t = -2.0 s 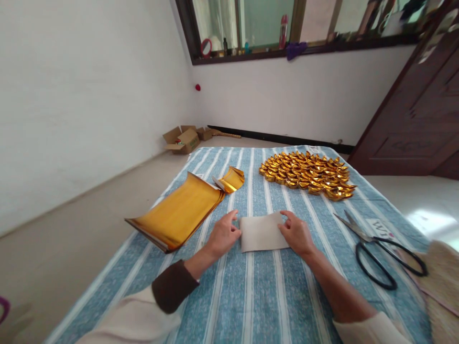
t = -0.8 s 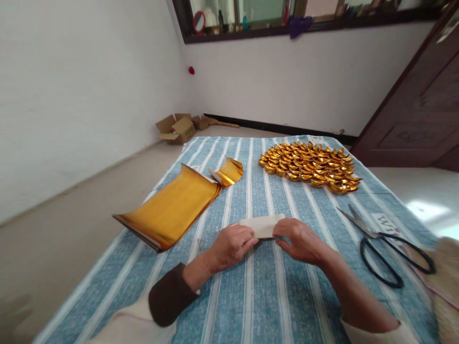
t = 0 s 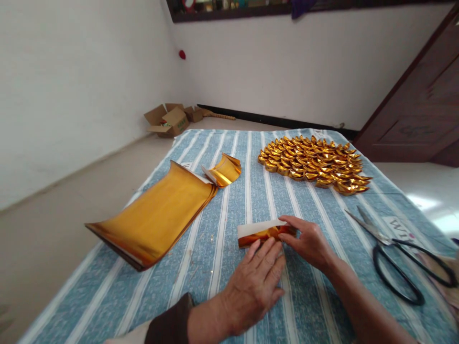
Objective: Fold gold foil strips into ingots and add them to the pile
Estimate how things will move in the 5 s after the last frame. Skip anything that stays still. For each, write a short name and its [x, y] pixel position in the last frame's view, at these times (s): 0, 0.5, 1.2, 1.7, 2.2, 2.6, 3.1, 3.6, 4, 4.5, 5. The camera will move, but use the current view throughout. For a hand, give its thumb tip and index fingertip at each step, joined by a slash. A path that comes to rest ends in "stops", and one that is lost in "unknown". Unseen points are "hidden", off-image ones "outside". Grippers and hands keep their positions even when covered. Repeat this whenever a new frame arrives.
left hand: [285, 293]/[287, 264] [286, 301]/[283, 253] [288, 300]/[284, 244] [287, 298]/[283, 242] [288, 296]/[282, 241] [287, 298]/[282, 241] [288, 297]/[283, 239] [288, 298]/[283, 238] [287, 299]/[283, 240] [280, 294]/[279, 237] [275, 293]/[276, 238]
right hand: [281, 233]/[277, 220] [284, 231]/[279, 216] [283, 234]/[278, 238] [283, 233]/[279, 241] [282, 232]/[279, 241] [281, 233]/[279, 242] [280, 233]/[279, 242] [280, 233]/[277, 240] stops

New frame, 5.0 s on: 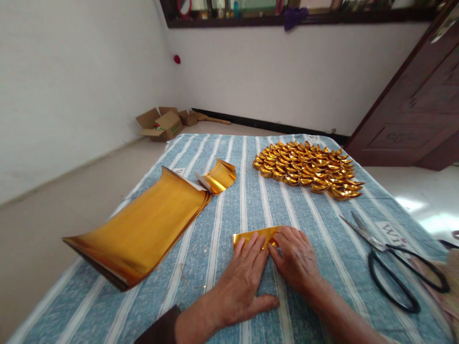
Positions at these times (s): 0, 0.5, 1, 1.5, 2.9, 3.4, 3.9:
right hand: [273, 240]/[274, 248] [274, 241]/[272, 240] [281, 242]/[273, 236] [284, 242]/[277, 238] [265, 246]/[260, 230] [274, 244]/[260, 227] [274, 245]/[260, 227]

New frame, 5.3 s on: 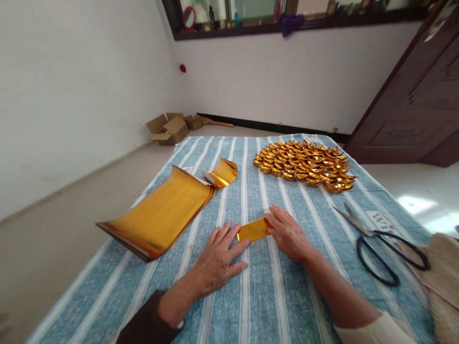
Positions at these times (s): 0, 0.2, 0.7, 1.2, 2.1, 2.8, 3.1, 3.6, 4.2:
small gold foil sheet with white backing: [255, 229] [257, 230] [260, 228] [262, 229] [262, 227] [265, 224] stops
left hand: [243, 264]/[249, 242] [244, 265]/[251, 242] [247, 265]/[252, 240] [250, 258]/[251, 243] [250, 243]/[250, 243] [251, 241]/[253, 245] [246, 238]/[248, 243] [249, 241]/[252, 243] [248, 232]/[246, 236]
right hand: [272, 226]/[264, 218] [269, 229]/[264, 229] [257, 239]/[260, 243] [255, 244]/[258, 246] [258, 240]/[260, 247] [258, 239]/[258, 246] [259, 240]/[260, 247] [260, 238]/[262, 248] [260, 235]/[261, 244]

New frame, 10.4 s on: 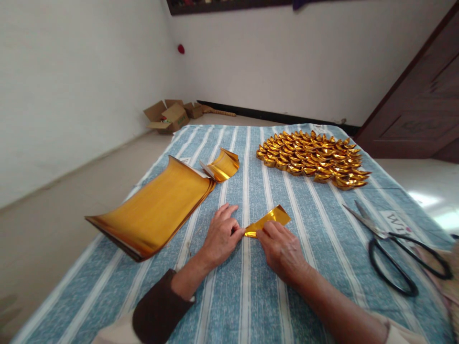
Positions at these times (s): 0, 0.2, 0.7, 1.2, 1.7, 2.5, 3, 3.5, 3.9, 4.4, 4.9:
left hand: [241, 230]/[237, 235] [242, 230]/[237, 236] [241, 230]/[237, 236] [240, 230]/[235, 235] [234, 229]/[238, 230] [265, 280]/[259, 246] [266, 280]/[261, 246] [269, 280]/[261, 241] stops
right hand: [260, 234]/[261, 242] [261, 234]/[261, 242] [260, 235]/[260, 242] [260, 236]/[261, 242] [261, 235]/[261, 243] [261, 237]/[261, 243] [261, 237]/[261, 243] [262, 240]/[260, 243] [265, 244]/[260, 244] [264, 245]/[259, 243] [271, 246]/[264, 246]

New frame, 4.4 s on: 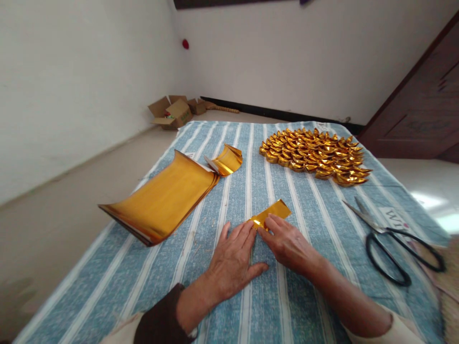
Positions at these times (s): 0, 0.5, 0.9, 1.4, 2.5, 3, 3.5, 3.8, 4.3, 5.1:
small gold foil sheet with white backing: [268, 215] [268, 215] [269, 216] [269, 215] [271, 223] [272, 226] [264, 232] [262, 229] [263, 231] [264, 224]
left hand: [269, 266]/[261, 229] [271, 266]/[261, 231] [271, 266]/[261, 233] [268, 262]/[260, 231] [255, 236]/[253, 218] [262, 221]/[266, 209] [263, 218]/[279, 214] [263, 216]/[267, 217] [253, 257]/[260, 245] [255, 241]/[260, 241]
right hand: [265, 235]/[260, 234] [271, 237]/[265, 237] [272, 240]/[269, 241] [267, 242]/[261, 234] [263, 247]/[258, 244] [255, 258]/[249, 254] [280, 219]/[271, 216] [279, 222]/[271, 223] [267, 242]/[266, 229] [268, 236]/[270, 229]

